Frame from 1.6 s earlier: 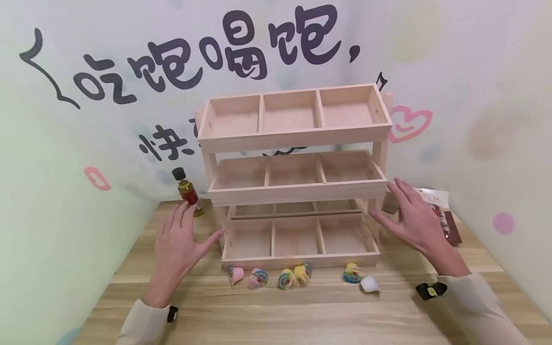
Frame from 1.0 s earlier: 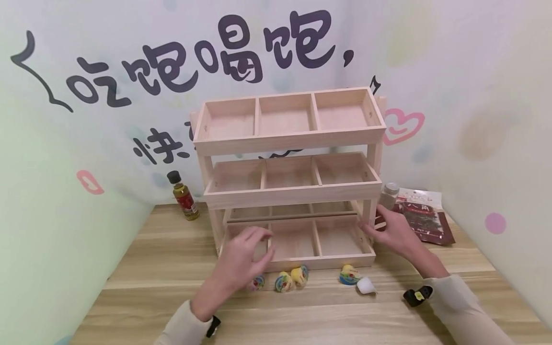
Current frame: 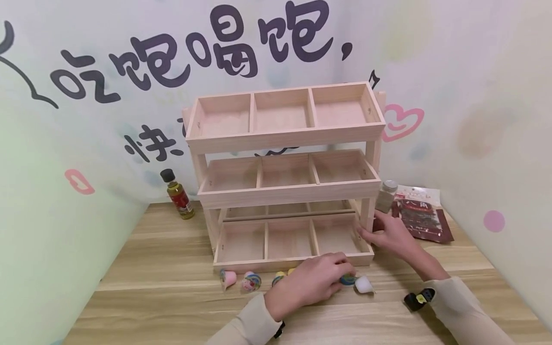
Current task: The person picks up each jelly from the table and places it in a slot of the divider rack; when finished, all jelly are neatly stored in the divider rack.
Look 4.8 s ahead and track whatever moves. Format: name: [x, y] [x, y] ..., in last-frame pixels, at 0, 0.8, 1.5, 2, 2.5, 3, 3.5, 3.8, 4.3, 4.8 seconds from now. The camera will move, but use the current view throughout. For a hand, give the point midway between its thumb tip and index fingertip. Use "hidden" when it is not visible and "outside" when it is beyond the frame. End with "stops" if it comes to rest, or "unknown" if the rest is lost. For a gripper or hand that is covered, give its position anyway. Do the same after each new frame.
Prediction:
orange jelly cup with blue lid: [348, 279] [347, 284] [345, 289] [341, 267] [330, 239] [324, 236] stops
left hand: [349, 280] [347, 280] [344, 288] [344, 267] [334, 240] [325, 241] [325, 241] [326, 242] [331, 240] [365, 282]

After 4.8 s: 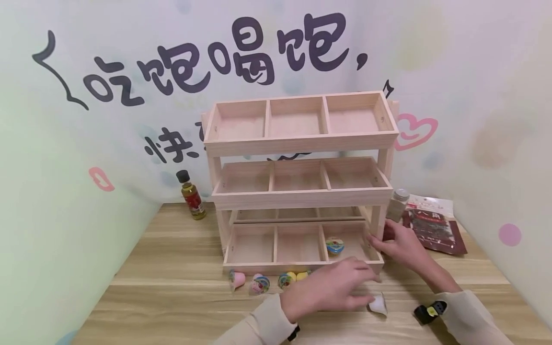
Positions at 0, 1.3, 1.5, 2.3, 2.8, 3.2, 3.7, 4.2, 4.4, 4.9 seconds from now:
white jelly cup: [377, 304] [364, 298] [363, 298] [364, 274] [353, 241] [353, 240] [354, 245] stops
left hand: [375, 288] [369, 303] [370, 303] [370, 277] [361, 243] [358, 243] [358, 248] stops

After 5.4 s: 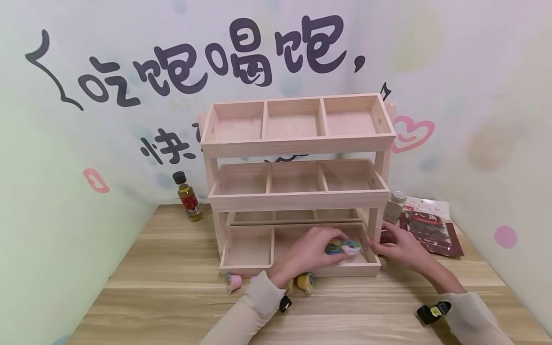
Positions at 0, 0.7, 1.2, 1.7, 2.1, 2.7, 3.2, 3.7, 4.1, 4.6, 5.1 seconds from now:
yellow jelly cup: [305, 283] [305, 283] [303, 283] [309, 284] [310, 286] [313, 286] [313, 263] [308, 244] stops
left hand: [347, 249] [315, 271] [308, 284] [311, 289] [313, 290] [313, 286] [316, 266] [312, 244] stops

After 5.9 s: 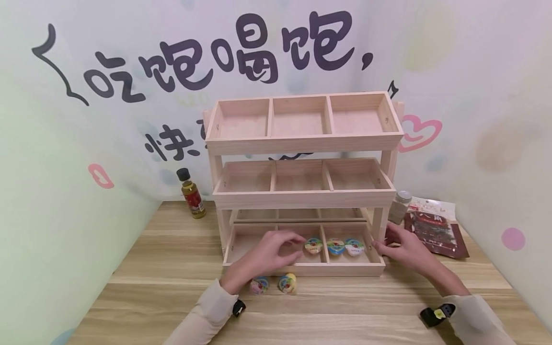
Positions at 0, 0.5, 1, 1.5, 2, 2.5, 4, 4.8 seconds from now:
yellow jelly cup: [287, 283] [287, 283] [289, 284] [295, 291] [295, 291] [294, 288] [293, 247] [295, 248]
left hand: [302, 248] [293, 266] [292, 286] [300, 299] [301, 295] [302, 290] [300, 249] [302, 250]

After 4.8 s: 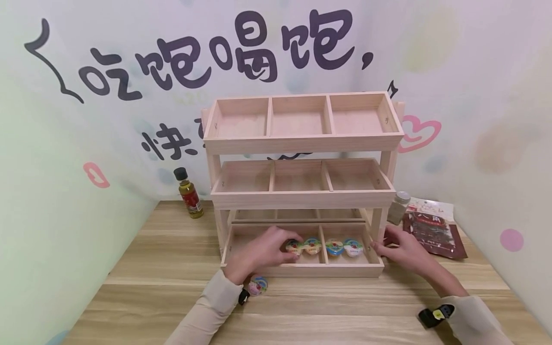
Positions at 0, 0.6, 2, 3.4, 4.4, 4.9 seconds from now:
pink jelly cup: [258, 286] [258, 286] [258, 286] [263, 291] [269, 288] [270, 275]
left hand: [300, 251] [300, 251] [272, 256] [267, 294] [272, 288] [272, 277]

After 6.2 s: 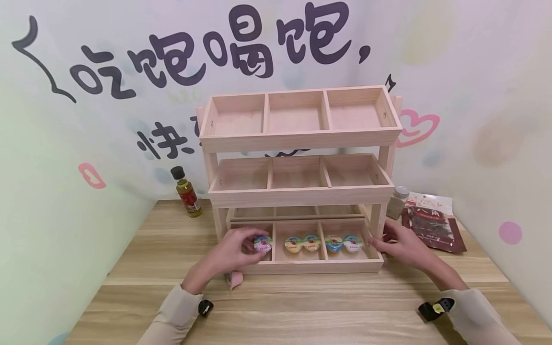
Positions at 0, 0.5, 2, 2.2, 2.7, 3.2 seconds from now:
left hand: [266, 245] [265, 247] [243, 252] [240, 258] [231, 275] [237, 284]

